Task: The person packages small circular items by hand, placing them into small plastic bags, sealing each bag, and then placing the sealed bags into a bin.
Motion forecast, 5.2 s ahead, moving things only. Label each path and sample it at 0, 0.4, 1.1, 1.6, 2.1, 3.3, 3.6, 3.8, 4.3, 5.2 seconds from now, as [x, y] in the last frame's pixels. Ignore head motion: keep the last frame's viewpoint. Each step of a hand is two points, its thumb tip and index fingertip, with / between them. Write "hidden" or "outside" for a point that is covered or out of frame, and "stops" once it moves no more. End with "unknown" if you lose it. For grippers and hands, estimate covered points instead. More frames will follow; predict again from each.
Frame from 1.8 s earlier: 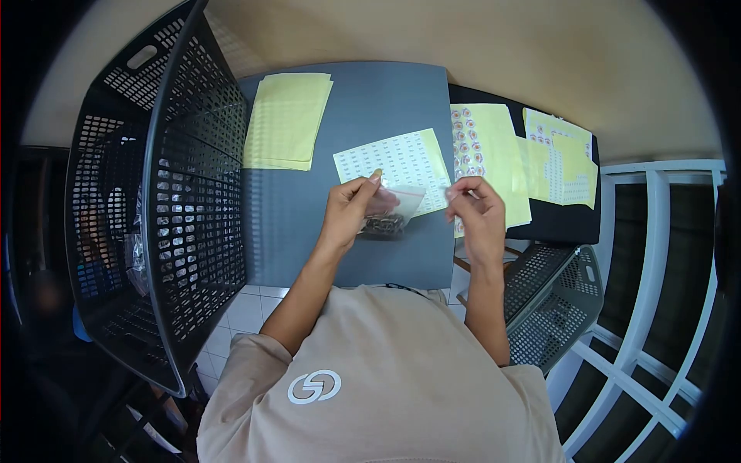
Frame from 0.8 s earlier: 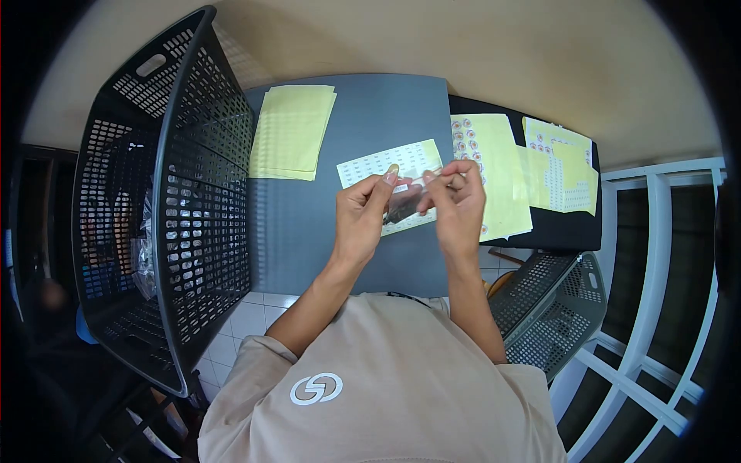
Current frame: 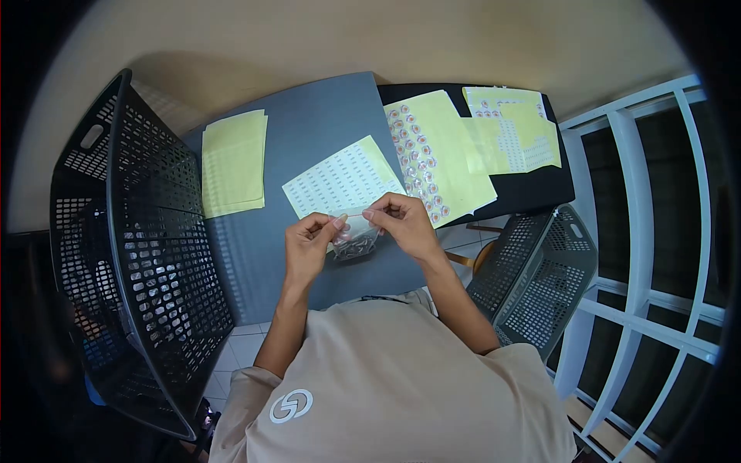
clear zip bag of dark rings: [354, 234] [336, 238] [340, 241] [329, 232] [312, 178] [308, 164] [306, 166] [307, 166] [320, 169] [339, 189]
round printed sticker: hidden hidden [440, 162] [446, 154] [413, 152] [323, 176] [321, 181] [322, 184] [331, 189] [341, 203]
small white label: hidden hidden hidden hidden hidden [280, 160] [276, 161] [276, 160] [291, 167] [307, 181]
left hand: [340, 223]/[341, 221] [315, 216]/[323, 224] [323, 215]/[327, 225] [300, 206]/[309, 209] [291, 169]/[302, 155] [290, 168]/[313, 137] [282, 162]/[313, 138] [282, 161]/[314, 138] [295, 168]/[323, 143] [330, 193]/[313, 161]
right hand: [368, 212]/[369, 215] [431, 169]/[436, 164] [440, 159]/[441, 158] [447, 150]/[448, 154] [424, 149]/[418, 140] [339, 191]/[326, 178] [337, 197]/[324, 182] [344, 187]/[337, 172] [341, 191]/[328, 174] [347, 193]/[362, 149]

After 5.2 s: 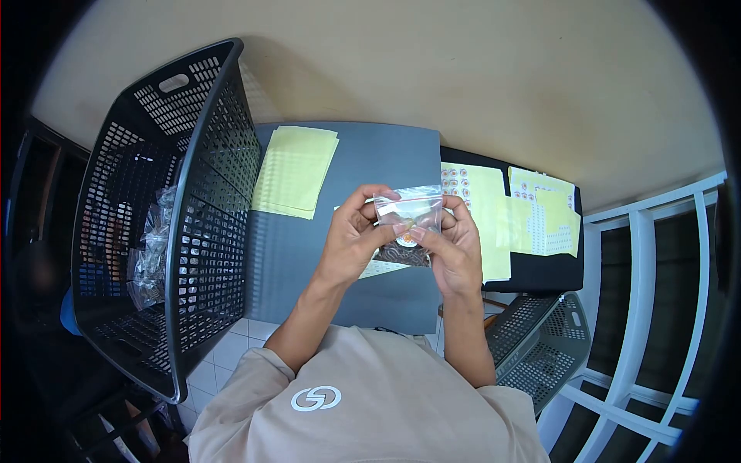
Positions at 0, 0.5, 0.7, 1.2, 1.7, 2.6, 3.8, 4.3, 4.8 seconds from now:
clear zip bag of dark rings: [409, 225] [402, 224] [400, 227] [431, 242] [473, 265] [559, 348] hidden hidden hidden
round printed sticker: [408, 236] [405, 234] [404, 234] [433, 249] [473, 271] hidden hidden hidden hidden
left hand: [403, 225]/[395, 195] [405, 221]/[391, 196] [405, 219]/[393, 198] [424, 248]/[428, 239] [474, 261]/[475, 256] [548, 351]/[553, 340] [498, 275]/[489, 270] [445, 273]/[439, 268] outside
right hand: [416, 230]/[434, 199] [409, 236]/[433, 207] [408, 240]/[432, 209] [447, 245]/[460, 221] [470, 279]/[497, 263] [563, 356]/[563, 353] [522, 332]/[526, 331] [562, 276]/[564, 274] [436, 237]/[447, 237]

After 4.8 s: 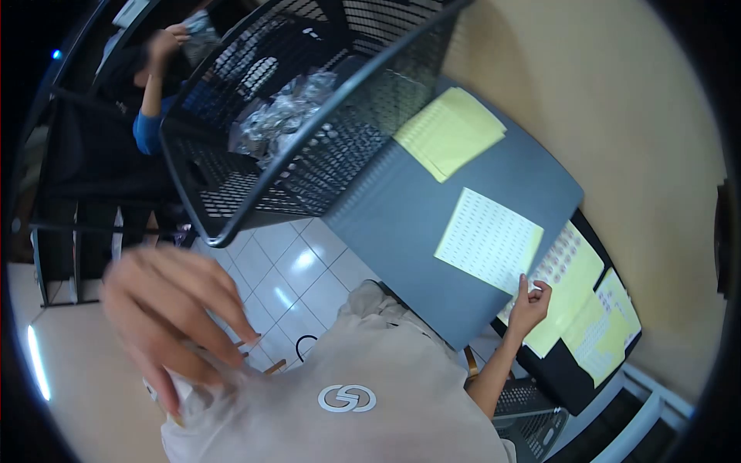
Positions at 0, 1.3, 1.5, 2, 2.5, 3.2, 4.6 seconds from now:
clear zip bag of dark rings: hidden [293, 104] [240, 63] [298, 255] [476, 238] [487, 252] [474, 270]
left hand: [184, 415]/[216, 381] [273, 91]/[270, 85] [187, 48]/[191, 45] [223, 193]/[219, 193] [465, 207]/[465, 207] [502, 225]/[496, 234] [468, 245]/[472, 249]
right hand: [525, 277]/[533, 285] [508, 276]/[525, 277] [512, 277]/[527, 277] [513, 281]/[526, 282] [534, 263]/[535, 251] [501, 237]/[500, 235] [491, 275]/[490, 272]

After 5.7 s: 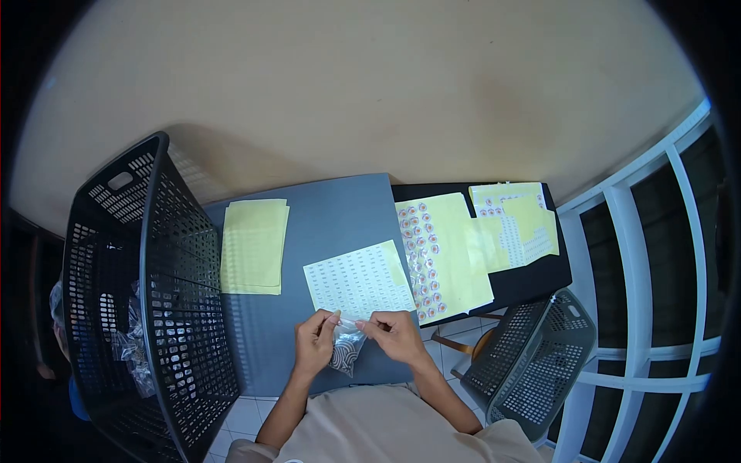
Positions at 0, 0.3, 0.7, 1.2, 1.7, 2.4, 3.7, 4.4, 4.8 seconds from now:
clear zip bag of dark rings: [346, 345] [308, 321] [349, 322] [347, 319] [354, 324] [354, 323] [347, 302] [348, 318] [352, 324]
small white label: hidden hidden hidden hidden hidden [414, 288] [339, 301] [336, 301] hidden
left hand: [331, 313]/[335, 323] [289, 300]/[296, 311] [329, 297]/[334, 300] [339, 296]/[342, 307] [348, 300]/[350, 311] [348, 300]/[350, 309] [327, 290]/[353, 280] [328, 295]/[351, 287] [335, 299]/[340, 313]
right hand: [361, 324]/[370, 335] [416, 293]/[417, 300] [361, 323]/[360, 323] [410, 299]/[420, 291] [414, 296]/[417, 286] [413, 292]/[416, 288] [343, 304]/[347, 303] [370, 294]/[376, 283] [382, 302]/[381, 304]

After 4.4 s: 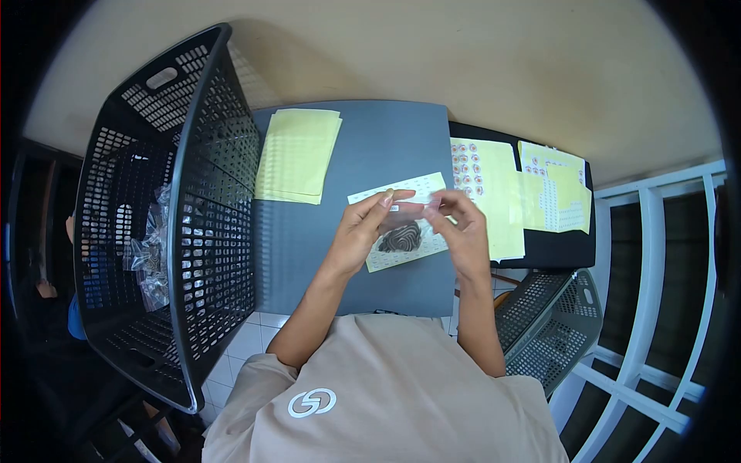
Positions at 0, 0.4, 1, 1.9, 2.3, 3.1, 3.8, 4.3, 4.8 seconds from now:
clear zip bag of dark rings: [403, 227] [397, 240] [386, 253] [388, 254] [388, 254] [390, 249] [393, 218] stops
round printed sticker: hidden hidden [481, 192] [480, 193] [480, 193] [486, 191] [430, 224] [395, 232] [394, 227]
small white label: [394, 207] hidden hidden hidden hidden hidden [376, 193] stops
left hand: [389, 196]/[412, 194] [385, 211]/[388, 226] [386, 228]/[382, 241] [388, 227]/[384, 240] [387, 229]/[384, 240] [385, 222]/[387, 234] [380, 200]/[396, 195] stops
right hand: [430, 206]/[437, 196] [432, 223]/[430, 225] [476, 192]/[487, 188] [483, 190]/[483, 192] [478, 192]/[484, 194] [485, 190]/[488, 192] [437, 221]/[439, 216] [406, 229]/[406, 222] [405, 228]/[398, 216]

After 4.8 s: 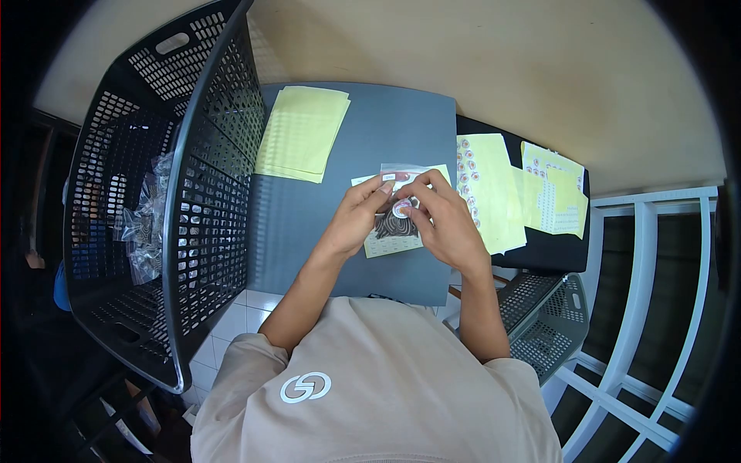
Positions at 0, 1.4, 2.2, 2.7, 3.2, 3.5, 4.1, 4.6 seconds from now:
clear zip bag of dark rings: [397, 203] [391, 187] [409, 206] [420, 233] [404, 267] [406, 272] [451, 277] [527, 268]
round printed sticker: [402, 208] [396, 193] [405, 214] [414, 238] hidden hidden hidden hidden
small white label: [388, 176] [371, 165] [394, 183] hidden hidden hidden hidden hidden
left hand: [389, 185]/[406, 181] [373, 172]/[393, 165] [395, 190]/[413, 185] [411, 199]/[417, 200] [410, 241]/[403, 249] [411, 239]/[399, 251] [461, 235]/[448, 252] [539, 243]/[529, 254]
right hand: [412, 210]/[406, 197] [404, 207]/[417, 183] [410, 205]/[435, 191] [421, 228]/[442, 212] [414, 255]/[411, 254] [413, 251]/[413, 259] [468, 262]/[465, 273] [548, 322]/[551, 310]

